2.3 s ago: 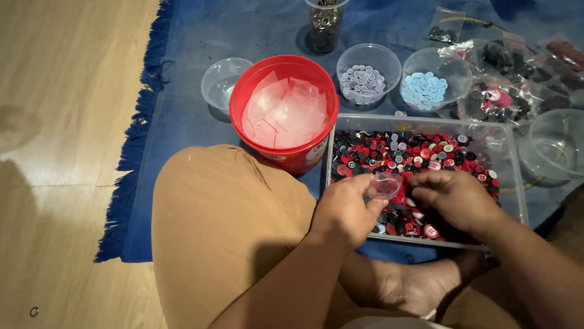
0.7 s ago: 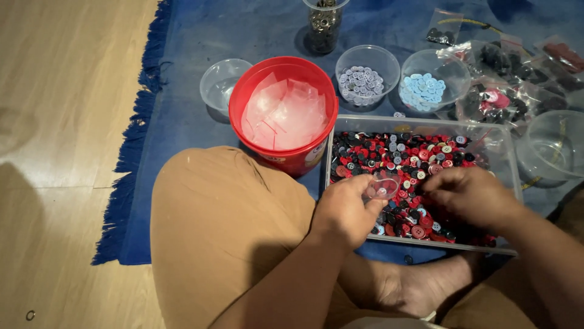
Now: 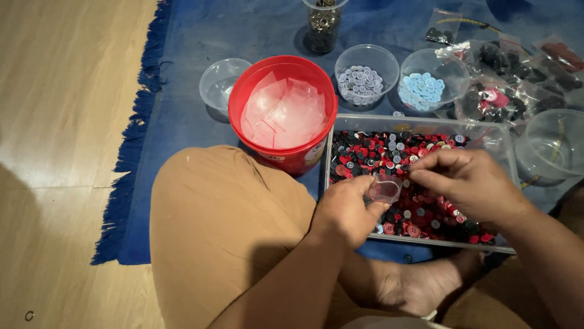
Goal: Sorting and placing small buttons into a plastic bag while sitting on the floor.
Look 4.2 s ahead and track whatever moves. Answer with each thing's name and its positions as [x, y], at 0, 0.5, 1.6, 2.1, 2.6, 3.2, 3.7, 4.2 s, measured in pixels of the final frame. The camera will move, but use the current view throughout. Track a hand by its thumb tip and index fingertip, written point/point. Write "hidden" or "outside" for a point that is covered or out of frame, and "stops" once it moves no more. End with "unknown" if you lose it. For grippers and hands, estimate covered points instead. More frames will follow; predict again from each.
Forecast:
small clear zip bag: [383, 191] [383, 187] [375, 174] [376, 174] [384, 191] stops
left hand: [380, 207]/[376, 182] [378, 205]/[379, 187] [369, 188]/[365, 171] [370, 190]/[367, 173] [378, 204]/[376, 193] [377, 203]/[376, 186] stops
right hand: [420, 177]/[412, 175] [417, 171]/[409, 165] [404, 208]/[394, 196] [442, 177]/[434, 175] [411, 185]/[400, 180] [425, 168]/[417, 163] [422, 199]/[415, 185] [445, 181]/[438, 183]

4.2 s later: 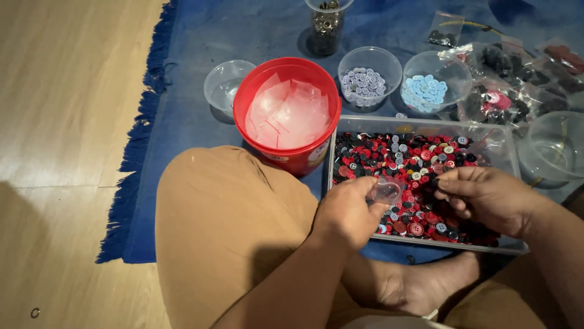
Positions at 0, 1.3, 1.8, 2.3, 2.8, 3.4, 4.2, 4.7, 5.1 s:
small clear zip bag: [385, 192] [388, 195] [384, 198] [386, 200] [442, 164] [536, 106] stops
left hand: [380, 206]/[378, 186] [382, 209]/[385, 201] [375, 198]/[374, 196] [376, 199]/[378, 199] [348, 137]/[351, 118] [291, 112]/[291, 115] [371, 186]/[373, 182] [378, 207]/[370, 185] [375, 207]/[355, 210]
right hand: [447, 184]/[440, 186] [412, 200]/[404, 192] [406, 205]/[402, 202] [400, 203]/[394, 200] [453, 133]/[453, 138] [459, 146]/[456, 137] [388, 214]/[384, 214] [398, 198]/[399, 206] [380, 197]/[380, 205]

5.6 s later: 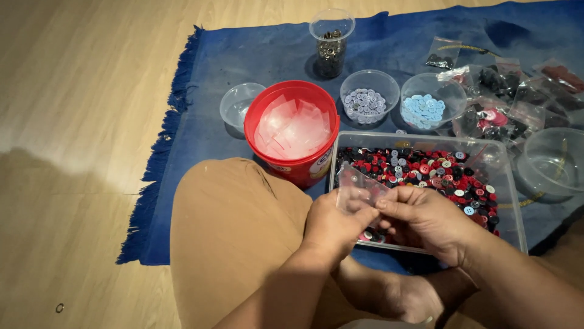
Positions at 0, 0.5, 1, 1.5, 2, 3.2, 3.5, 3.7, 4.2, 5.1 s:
small clear zip bag: [360, 190] [383, 214] [387, 217] [384, 218] [373, 208] [369, 205] [374, 182] [372, 197] [371, 196] [381, 210]
left hand: [374, 215]/[367, 202] [379, 236]/[382, 193] [382, 239]/[369, 223] [367, 227]/[362, 224] [372, 222]/[354, 227] [366, 220]/[357, 224] [367, 213]/[359, 174] [371, 216]/[369, 169] [369, 206]/[371, 179] [381, 220]/[386, 190]
right hand: [378, 203]/[383, 210] [386, 211]/[396, 221] [394, 209]/[388, 214] [386, 211]/[388, 219] [387, 195]/[389, 209] [376, 212]/[371, 214] [385, 198]/[387, 203] [378, 205]/[365, 206] [383, 197]/[374, 191] [393, 206]/[394, 205]

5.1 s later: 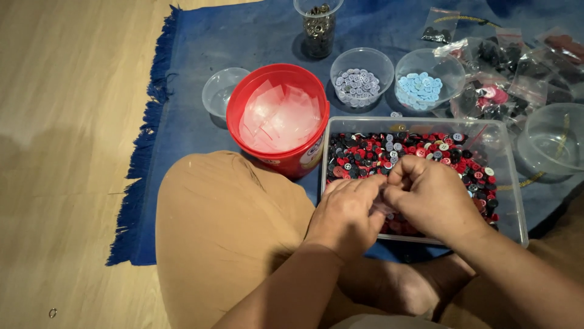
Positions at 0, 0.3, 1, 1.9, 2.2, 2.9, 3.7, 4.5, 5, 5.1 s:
small clear zip bag: [381, 201] [375, 199] [354, 190] [348, 186] [351, 191] [361, 195] [361, 191] [360, 196] stops
left hand: [381, 212]/[385, 180] [384, 215]/[379, 183] [373, 197]/[357, 166] [359, 192]/[346, 173] [363, 198]/[350, 176] [368, 208]/[359, 182] [366, 204]/[359, 181] [367, 205]/[359, 182] [369, 209]/[360, 182] [369, 211]/[359, 183]
right hand: [393, 195]/[395, 195] [389, 199]/[389, 195] [366, 200]/[361, 169] [425, 173]/[420, 165] [410, 174]/[406, 166] [404, 175]/[400, 172] [411, 157]/[407, 152] [401, 173]/[409, 172] [412, 173]/[421, 179] [411, 174]/[428, 177]

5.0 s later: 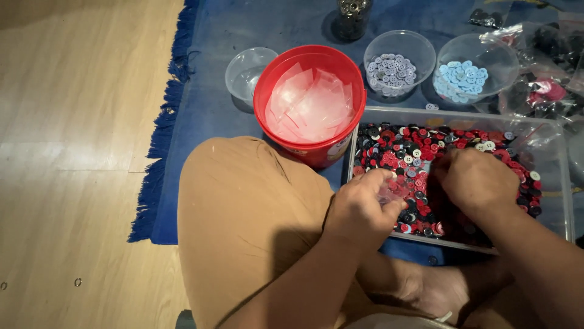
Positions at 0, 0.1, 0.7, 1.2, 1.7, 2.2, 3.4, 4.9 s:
right hand: [443, 169]/[451, 176] [441, 171]/[459, 175] [449, 173]/[441, 167] [446, 168]/[441, 164] [483, 163]/[478, 156] [438, 188]/[437, 177] [439, 195]/[434, 181] [441, 170]/[432, 157]

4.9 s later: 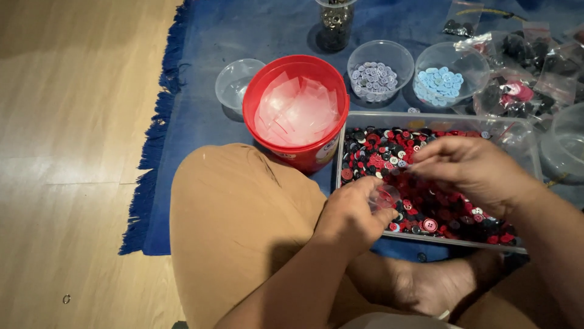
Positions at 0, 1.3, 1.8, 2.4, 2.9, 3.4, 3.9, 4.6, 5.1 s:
left hand: [388, 214]/[381, 186] [389, 216]/[381, 188] [386, 214]/[381, 196] [389, 211]/[382, 183] [390, 211]/[382, 185] [389, 213]/[382, 187] [388, 211]/[383, 199] [389, 207]/[378, 181] [390, 212]/[381, 187]
right hand: [425, 172]/[416, 160] [421, 186]/[426, 186] [396, 180]/[387, 177] [446, 170]/[442, 165] [435, 205]/[429, 191] [440, 181]/[438, 177] [393, 200]/[380, 195] [461, 176]/[453, 171] [431, 192]/[424, 183]

